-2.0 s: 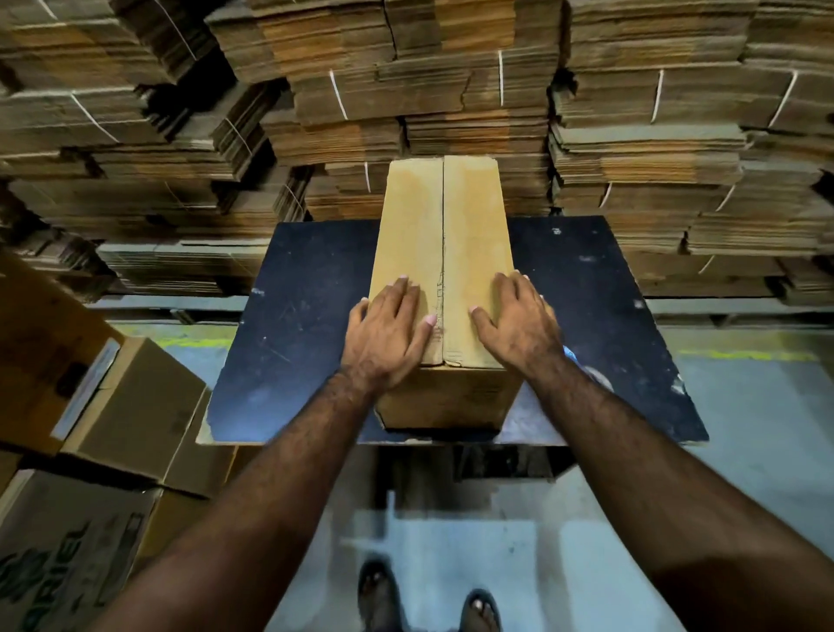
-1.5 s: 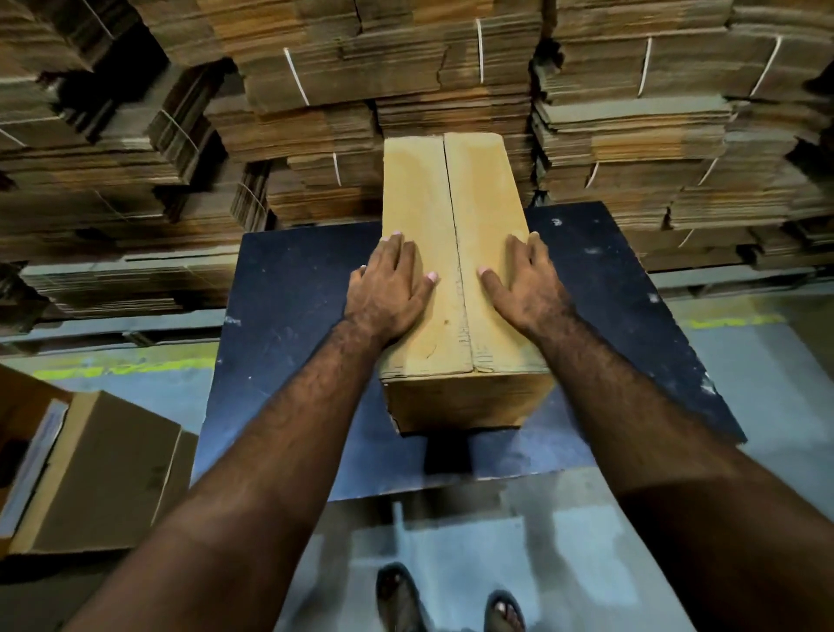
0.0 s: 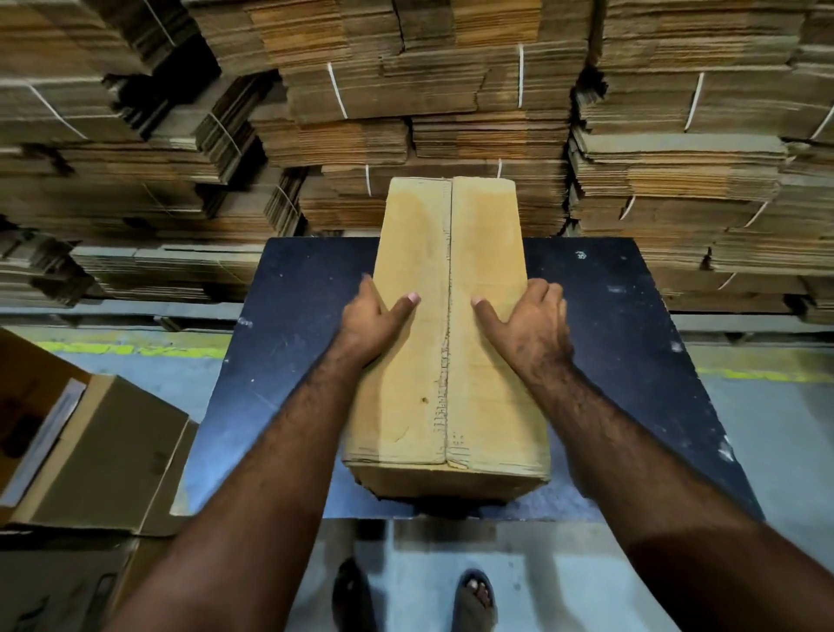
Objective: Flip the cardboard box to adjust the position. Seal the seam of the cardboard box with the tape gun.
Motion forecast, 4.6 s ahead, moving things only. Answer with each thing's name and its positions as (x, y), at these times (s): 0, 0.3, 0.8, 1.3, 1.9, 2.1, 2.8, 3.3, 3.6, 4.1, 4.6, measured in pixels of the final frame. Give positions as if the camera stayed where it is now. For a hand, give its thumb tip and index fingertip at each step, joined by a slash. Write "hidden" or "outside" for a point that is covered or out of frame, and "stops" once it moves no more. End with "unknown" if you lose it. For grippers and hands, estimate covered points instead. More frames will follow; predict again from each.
tan cardboard box: (448, 323) (402, 325) (394, 326) (378, 342) stops
blue tape gun with tape roll: (626, 449) (626, 449) (626, 449) (626, 449) (626, 449) (626, 449) (603, 446) (613, 397) (667, 271) (445, 281) (381, 296)
left hand: (413, 293)/(371, 276) (368, 333)/(359, 328) (324, 357)/(327, 368) (249, 304)/(255, 267) (250, 309)/(249, 272) (269, 306)/(250, 271) (573, 379)/(530, 304) (574, 380)/(536, 303) (559, 278)/(540, 262) (356, 200)/(387, 252) (312, 244)/(319, 271)
right hand: (482, 297)/(531, 289) (432, 275)/(456, 252) (377, 269)/(385, 238) (284, 305)/(312, 271) (443, 323)/(473, 283) (502, 318)/(539, 287) (598, 452)/(638, 439) (615, 414)/(645, 382) (706, 280)/(692, 252) (440, 266)/(418, 274) (346, 320)/(361, 276)

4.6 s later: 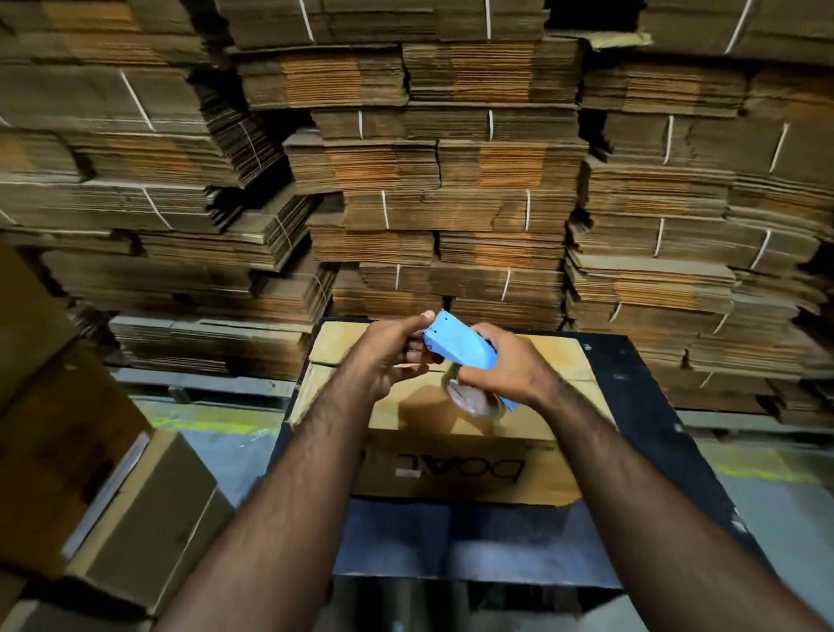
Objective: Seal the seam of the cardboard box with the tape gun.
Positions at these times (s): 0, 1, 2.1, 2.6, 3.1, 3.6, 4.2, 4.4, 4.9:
blue tape gun with tape roll: (469, 361) (519, 308) (380, 337) (362, 353) (356, 360) (351, 361) (364, 358) (388, 359) (389, 366)
left hand: (436, 319)/(437, 338) (500, 280)/(503, 289) (298, 324)/(297, 336) (294, 352)/(295, 363) (306, 364)/(300, 370) (306, 371)/(302, 355) (311, 379)/(310, 345) (325, 374)/(316, 344) (356, 376)/(340, 344)
right hand: (457, 375)/(462, 344) (533, 338)/(533, 282) (375, 361)/(364, 309) (343, 366)/(340, 330) (333, 371)/(334, 338) (333, 372)/(331, 337) (361, 360)/(355, 338) (381, 365)/(374, 339) (377, 372)/(367, 344)

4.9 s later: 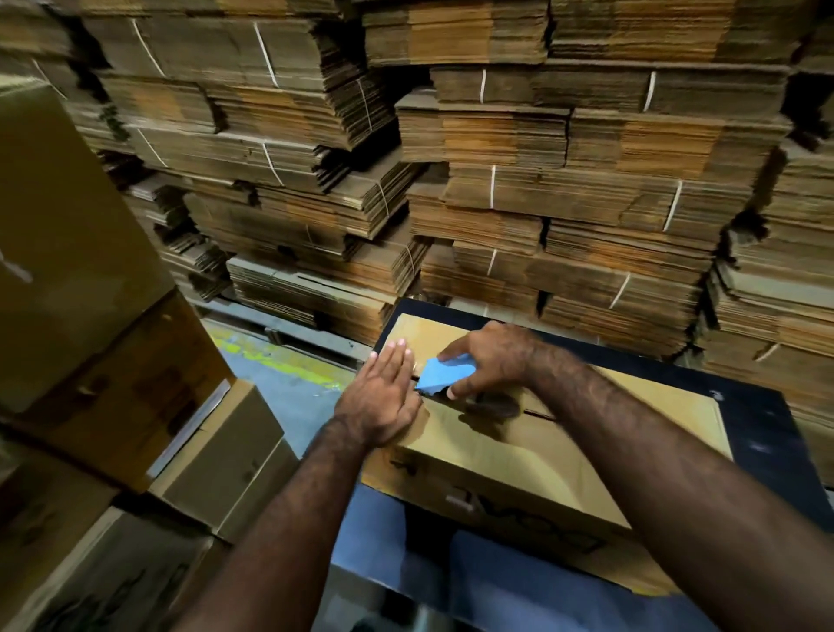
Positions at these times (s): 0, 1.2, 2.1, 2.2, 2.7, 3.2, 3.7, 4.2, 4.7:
tan cardboard box: (541, 450) (541, 450) (524, 448) (521, 447) (524, 445) (527, 447) (517, 435) (523, 435) (524, 434)
blue tape gun with tape roll: (460, 382) (527, 400) (544, 412) (578, 424) (568, 422) (581, 422) (614, 436) (620, 435) (663, 454)
left hand: (421, 390)/(411, 346) (424, 368)/(411, 333) (459, 371)/(404, 337) (461, 372)/(404, 336) (520, 398)/(492, 351) (512, 395)/(399, 339) (509, 384)/(408, 327) (567, 442)/(555, 391) (581, 478)/(557, 403)
right hand: (444, 393)/(439, 353) (523, 411)/(500, 369) (530, 412)/(521, 376) (562, 421)/(549, 385) (554, 422)/(542, 380) (568, 420)/(551, 380) (605, 441)/(582, 391) (615, 444)/(594, 399) (658, 462)/(629, 415)

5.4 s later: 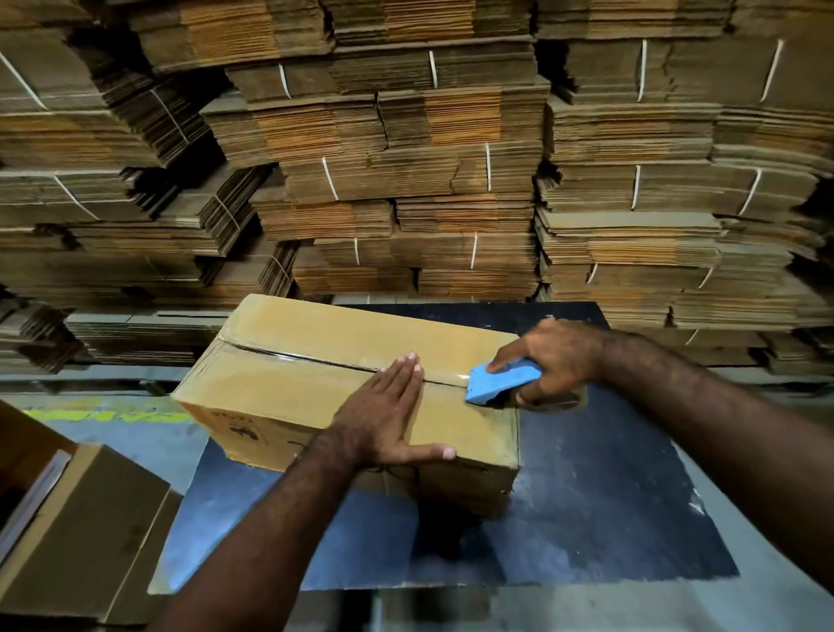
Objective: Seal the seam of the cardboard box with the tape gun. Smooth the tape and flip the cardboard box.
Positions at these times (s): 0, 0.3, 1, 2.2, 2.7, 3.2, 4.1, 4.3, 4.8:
tan cardboard box: (354, 394) (354, 388) (335, 382) (354, 389) stops
blue tape gun with tape roll: (513, 383) (511, 385) (521, 384) (574, 400) (535, 394) (575, 445) (561, 510) stops
left hand: (449, 451)/(419, 362) (484, 467)/(459, 367) (460, 462)/(434, 360) (504, 469)/(481, 366) (479, 471)/(485, 366) (483, 457)/(483, 355) (530, 460)/(512, 363) (523, 444)/(526, 372) (531, 457)/(513, 369)
right hand: (513, 394)/(485, 363) (511, 393)/(484, 362) (522, 395)/(490, 360) (586, 411)/(547, 371) (531, 397)/(505, 376) (564, 461)/(566, 425) (576, 403)/(566, 385) (498, 386)/(499, 360) (521, 379)/(520, 373)

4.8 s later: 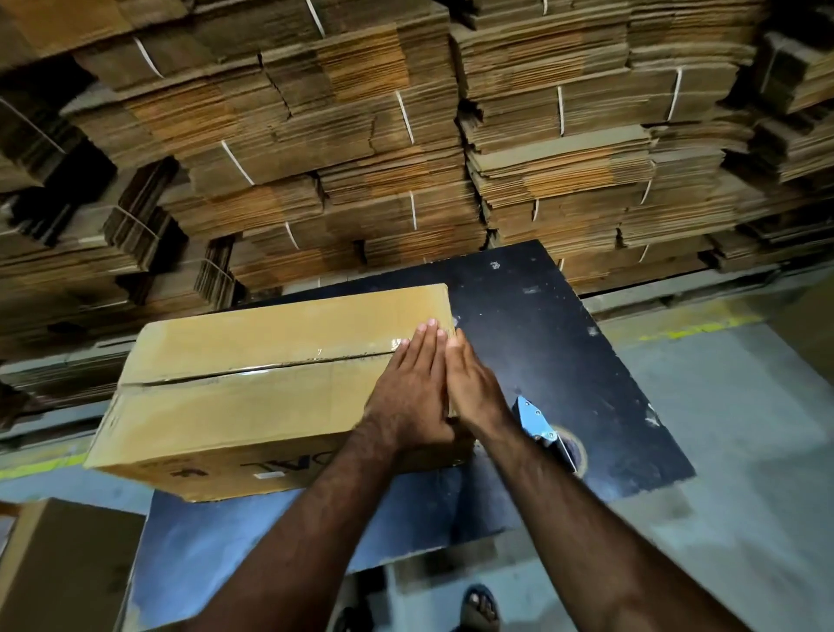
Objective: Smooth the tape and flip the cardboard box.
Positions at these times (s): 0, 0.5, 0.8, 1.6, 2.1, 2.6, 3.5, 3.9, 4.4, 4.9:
tan cardboard box: (284, 388) (284, 388) (284, 388) (284, 388) (284, 388) (284, 388) (284, 388) (274, 379) (299, 363) (336, 379)
left hand: (469, 417)/(443, 330) (477, 418)/(448, 329) (470, 420)/(434, 322) (289, 404)/(278, 354) (177, 377)/(118, 365) (110, 387)/(125, 377) (103, 391)/(98, 375) (218, 434)/(202, 403) (247, 372)/(218, 345) (297, 414)/(262, 383)
right hand: (449, 339)/(453, 332) (463, 315)/(437, 341) (440, 324)/(427, 339) (442, 316)/(465, 341) (223, 397)/(243, 356) (95, 423)/(110, 385) (141, 332)/(156, 297) (252, 307)/(287, 285) (327, 321)/(343, 292) (378, 386)/(401, 340)

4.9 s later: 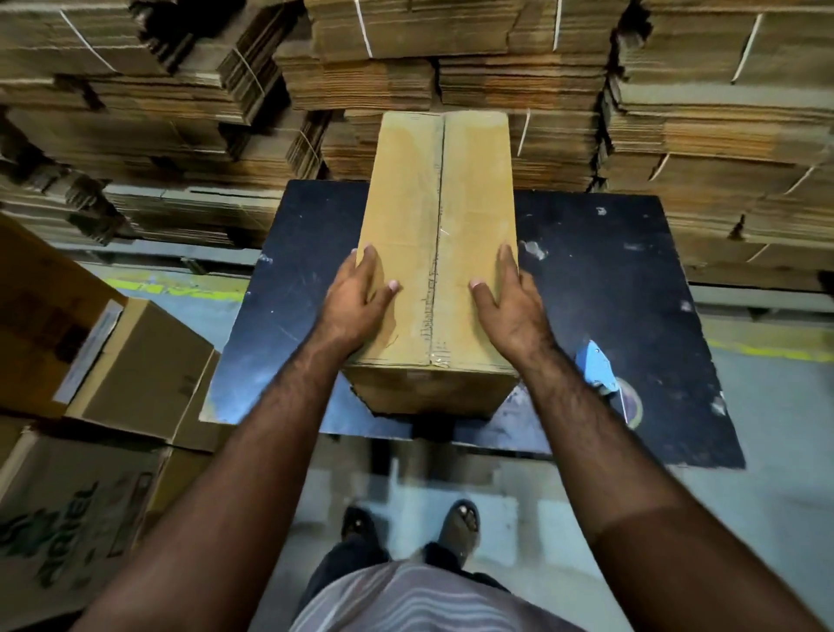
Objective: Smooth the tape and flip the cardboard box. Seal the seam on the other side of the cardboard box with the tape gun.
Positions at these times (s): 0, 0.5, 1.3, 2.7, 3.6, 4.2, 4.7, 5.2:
blue tape gun with tape roll: (607, 384) (607, 384) (603, 382) (462, 399) (451, 310) (464, 335) (443, 333) (422, 327)
left hand: (394, 280)/(365, 244) (414, 384)/(398, 329) (458, 354)/(458, 305) (414, 307)/(415, 345) (390, 268)/(394, 269) (338, 302)/(335, 314) (340, 303)/(335, 323) (330, 300)/(330, 314)
right hand: (477, 278)/(509, 243) (448, 366)/(486, 321) (575, 409)/(605, 383) (447, 426)/(444, 359) (437, 355)/(446, 273) (451, 365)/(452, 298) (409, 361)/(431, 295) (384, 350)/(412, 291)

